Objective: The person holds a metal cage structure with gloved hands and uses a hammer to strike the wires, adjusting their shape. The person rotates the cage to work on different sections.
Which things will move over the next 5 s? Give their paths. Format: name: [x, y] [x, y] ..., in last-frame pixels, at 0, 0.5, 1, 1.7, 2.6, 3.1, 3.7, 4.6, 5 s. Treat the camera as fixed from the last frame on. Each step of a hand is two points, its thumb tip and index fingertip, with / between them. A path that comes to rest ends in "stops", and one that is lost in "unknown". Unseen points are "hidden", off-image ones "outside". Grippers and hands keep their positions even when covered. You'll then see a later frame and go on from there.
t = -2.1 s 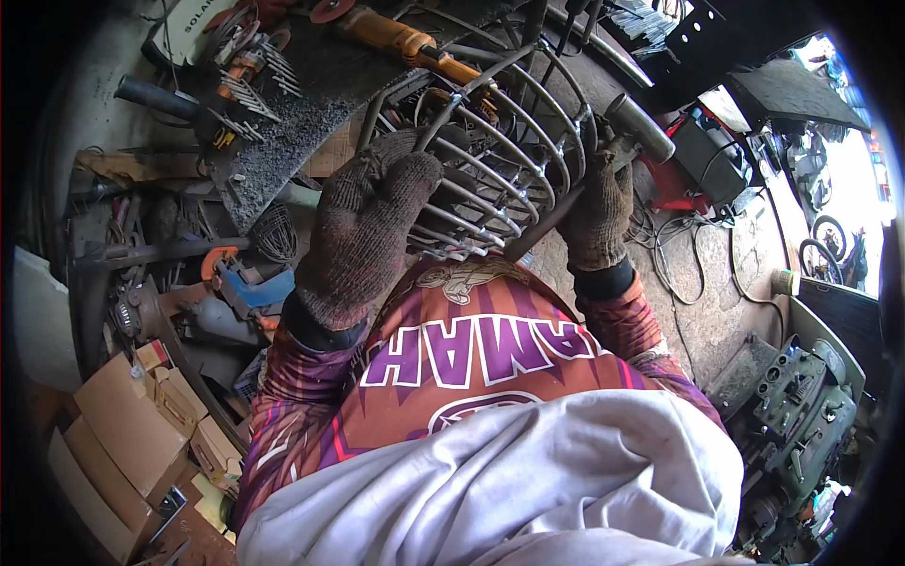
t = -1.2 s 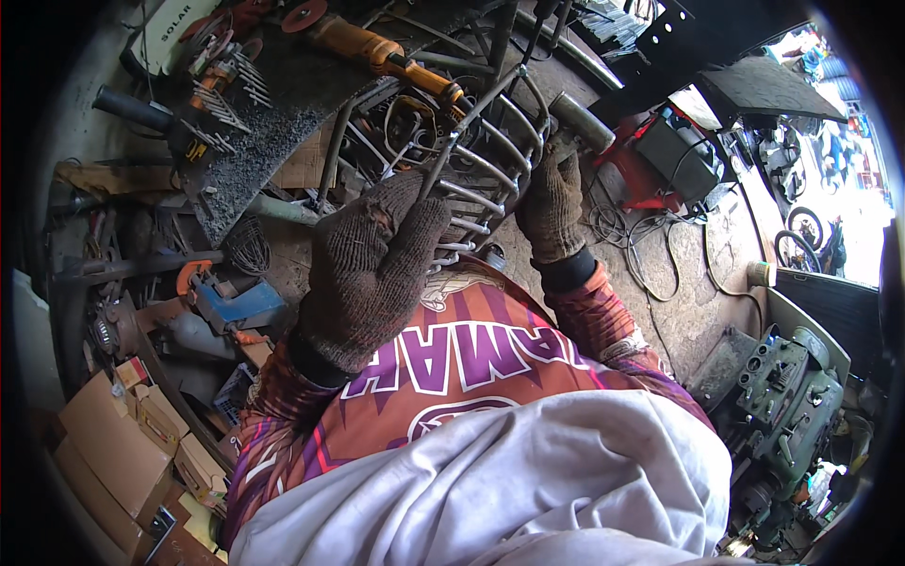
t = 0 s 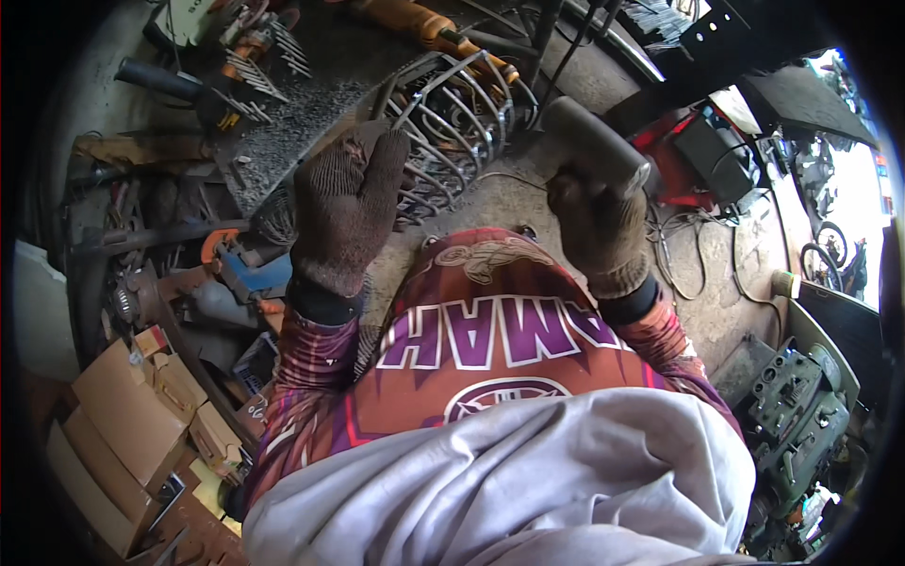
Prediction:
domed metal wire cage: [445, 139] [470, 150] [482, 176] [412, 144] [440, 143] [457, 139] [442, 156] [439, 150] [424, 144]
steel hammer with cylindrical head: [591, 158] [622, 149] [636, 152] [623, 127] [590, 110] [520, 115] [615, 139] [604, 145] [603, 143]
left hand: [402, 151]/[402, 149] [377, 138]/[390, 132] [405, 138]/[419, 128] [267, 166]/[286, 142] [357, 180]/[372, 148] [433, 164]/[425, 143] [388, 159]/[383, 159] [324, 158]/[363, 132] [304, 162]/[354, 133]
right hand: [558, 177]/[561, 118] [608, 166]/[595, 137] [600, 155]/[598, 135] [611, 124]/[594, 110] [578, 125]/[551, 104] [506, 159]/[505, 112] [601, 136]/[590, 121] [595, 148]/[584, 129] [591, 149]/[577, 140]

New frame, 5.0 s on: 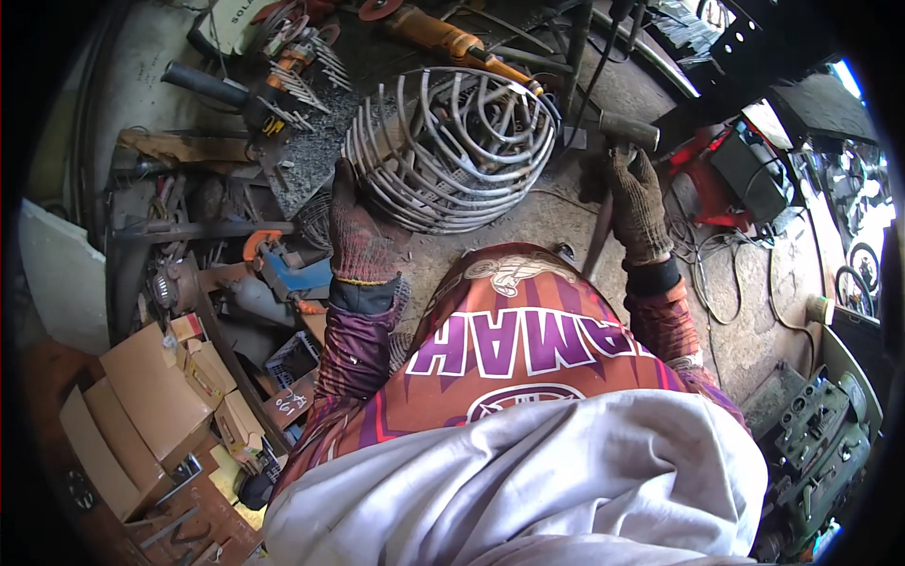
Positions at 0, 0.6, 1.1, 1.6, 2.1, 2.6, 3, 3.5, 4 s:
domed metal wire cage: [450, 149] [395, 196] [341, 187] [335, 168] [338, 162] [346, 166] stops
steel hammer with cylindrical head: [624, 147] [583, 178] [561, 195] [432, 101] [428, 89] [493, 161] [553, 282] [413, 121] [399, 68]
left hand: [337, 163]/[384, 137] [325, 247]/[348, 222] [277, 231]/[294, 206] [267, 173]/[297, 162] [279, 159]/[304, 154] [285, 162]/[311, 155] [294, 162]/[314, 157] stops
right hand: [611, 153]/[599, 145] [622, 323]/[629, 331] [556, 209]/[563, 216] [425, 105]/[421, 119] [420, 96]/[418, 107] [480, 194]/[492, 186] [545, 286]/[552, 292] [399, 144]/[410, 139] [394, 83]/[417, 81]

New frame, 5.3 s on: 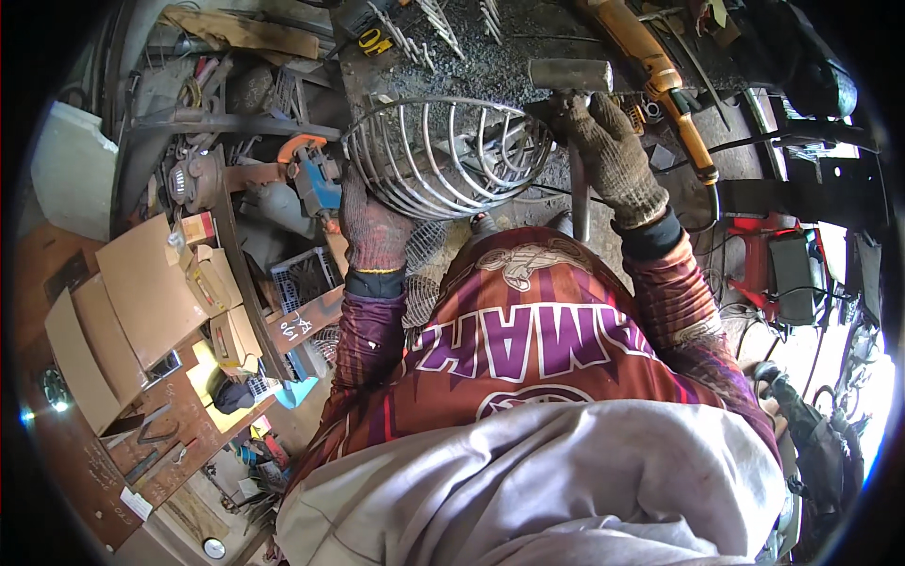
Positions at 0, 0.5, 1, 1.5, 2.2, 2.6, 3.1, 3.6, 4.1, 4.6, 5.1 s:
domed metal wire cage: [447, 157] [430, 150] [417, 173] [405, 201] [369, 242] [342, 249] [334, 274] [366, 229] [360, 227] [359, 241] [330, 277]
steel hammer with cylindrical head: [573, 96] [575, 95] [538, 97] [519, 108] [435, 190] [387, 276] [386, 269] [427, 192] [415, 180] [441, 189] [401, 287]
left hand: [348, 163]/[372, 135] [351, 153]/[328, 128] [369, 149]/[363, 138] [368, 190]/[360, 182] [355, 256]/[339, 248] [337, 271]/[327, 262] [301, 285]/[302, 273] [282, 273]/[293, 250] [298, 269]/[301, 250] [274, 280]/[286, 264] [316, 290]/[315, 279]
right hand: [571, 115]/[555, 93] [544, 101]/[546, 91] [508, 113]/[505, 99] [496, 111]/[495, 100] [405, 235]/[390, 193] [378, 318]/[368, 257] [391, 291]/[369, 259] [415, 226]/[423, 202] [405, 218]/[410, 201] [428, 225]/[437, 207] [396, 323]/[395, 264]

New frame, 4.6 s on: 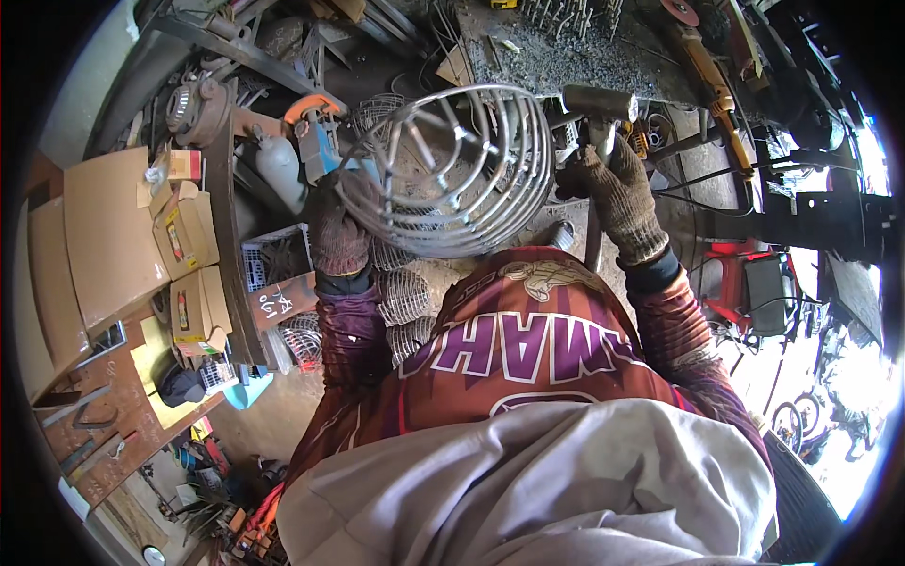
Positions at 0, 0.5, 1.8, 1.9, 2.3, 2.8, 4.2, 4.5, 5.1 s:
domed metal wire cage: [450, 170] [447, 182] [435, 158] [428, 155] [436, 161] [426, 142] [457, 176] [459, 173] [454, 166]
steel hammer with cylindrical head: [601, 123] [548, 203] [489, 163] [501, 184] [482, 172] [500, 170] [579, 118] [574, 140] [509, 173]
left hand: [317, 198]/[341, 181] [423, 194]/[416, 185] [423, 172]/[412, 160] [417, 174]/[411, 161] [424, 175]/[415, 163] [412, 173]/[406, 162] [374, 196]/[378, 175] [389, 189]/[385, 170] [414, 182]/[409, 165]
right hand: [584, 150]/[578, 142] [526, 249]/[544, 180] [500, 222]/[503, 168] [507, 212]/[508, 156] [507, 209]/[504, 150] [510, 205]/[511, 156] [553, 160]/[558, 132] [552, 175]/[553, 140] [520, 232]/[533, 167]

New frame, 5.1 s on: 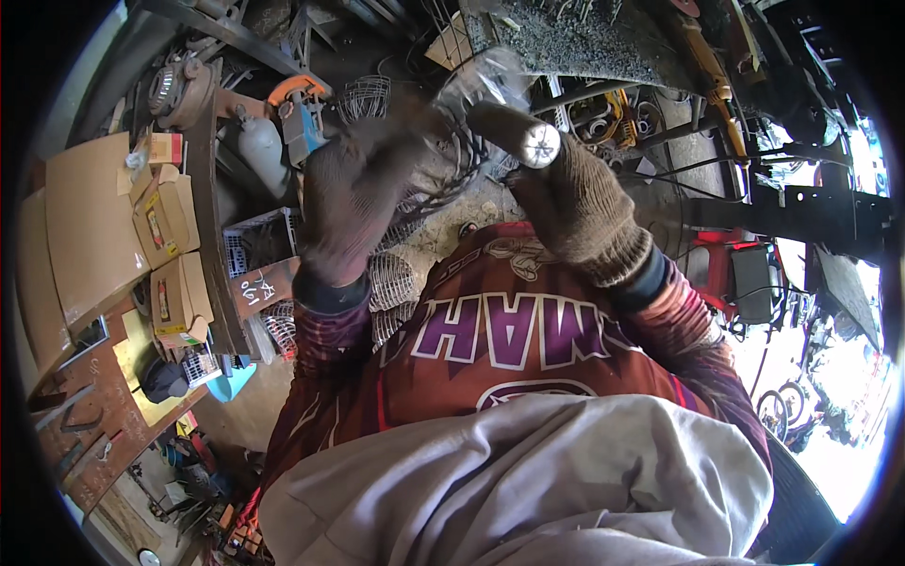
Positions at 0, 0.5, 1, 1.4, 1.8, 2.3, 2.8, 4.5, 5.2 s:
domed metal wire cage: [455, 134] [447, 135] [441, 129] [496, 152] [509, 162] [524, 171] [529, 177] [526, 178] [523, 156]
steel hammer with cylindrical head: [515, 141] [610, 150] [600, 111] [624, 86] [619, 81] [640, 95] [642, 99] [623, 120] [605, 118]
left hand: [413, 149]/[407, 133] [393, 147]/[387, 136] [388, 151]/[379, 140] [394, 171]/[391, 152] [397, 161]/[413, 145] [467, 140]/[475, 117] [477, 148]/[488, 135] [514, 147]/[501, 134] [518, 178]/[497, 141]
right hand: [525, 202]/[540, 136] [550, 192]/[551, 132] [587, 132]/[577, 117] [605, 105]/[601, 75] [594, 111]/[602, 73] [617, 117]/[609, 96] [621, 117]/[608, 100] [602, 135]/[597, 109] [585, 128]/[577, 114]

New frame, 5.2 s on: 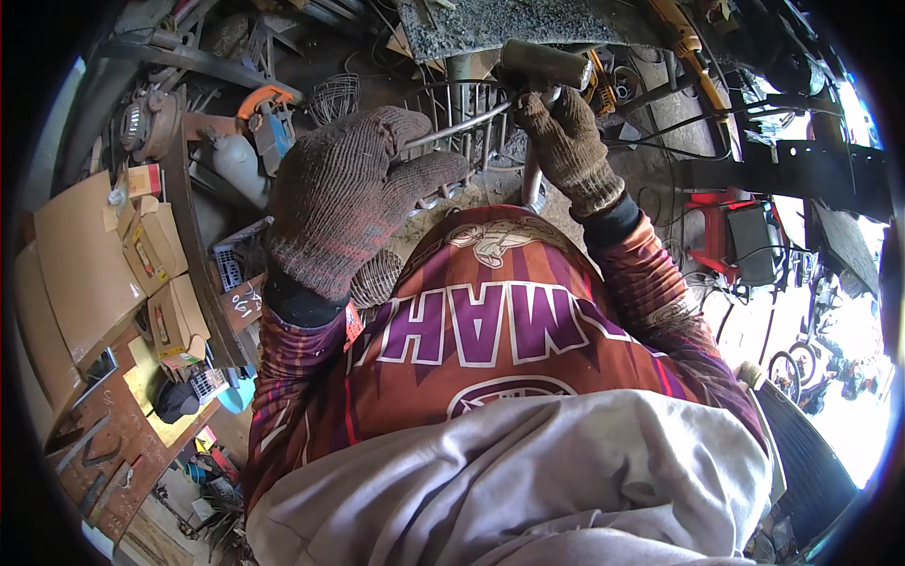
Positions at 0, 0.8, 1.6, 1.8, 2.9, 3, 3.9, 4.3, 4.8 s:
domed metal wire cage: [452, 141] [444, 113] [434, 114] [417, 111] [460, 154] [458, 155] [475, 160] [469, 154] [430, 125]
steel hammer with cylindrical head: [544, 85] [512, 134] [584, 149] [526, 127] [587, 53] [589, 55] [591, 73] [589, 64] [574, 110]
left hand: [442, 167]/[417, 133] [436, 137]/[401, 112] [406, 137]/[381, 117] [405, 139]/[382, 125] [363, 155]/[364, 121] [367, 148]/[372, 119] [413, 107]/[416, 100] [389, 128]/[373, 121] [382, 106]/[366, 118]
right hand: [522, 100]/[515, 85] [508, 159]/[494, 110] [521, 176]/[525, 108] [516, 156]/[510, 104] [570, 77]/[561, 54] [573, 79]/[561, 55] [572, 86]/[559, 76] [569, 80]/[558, 61] [563, 115]/[557, 109]

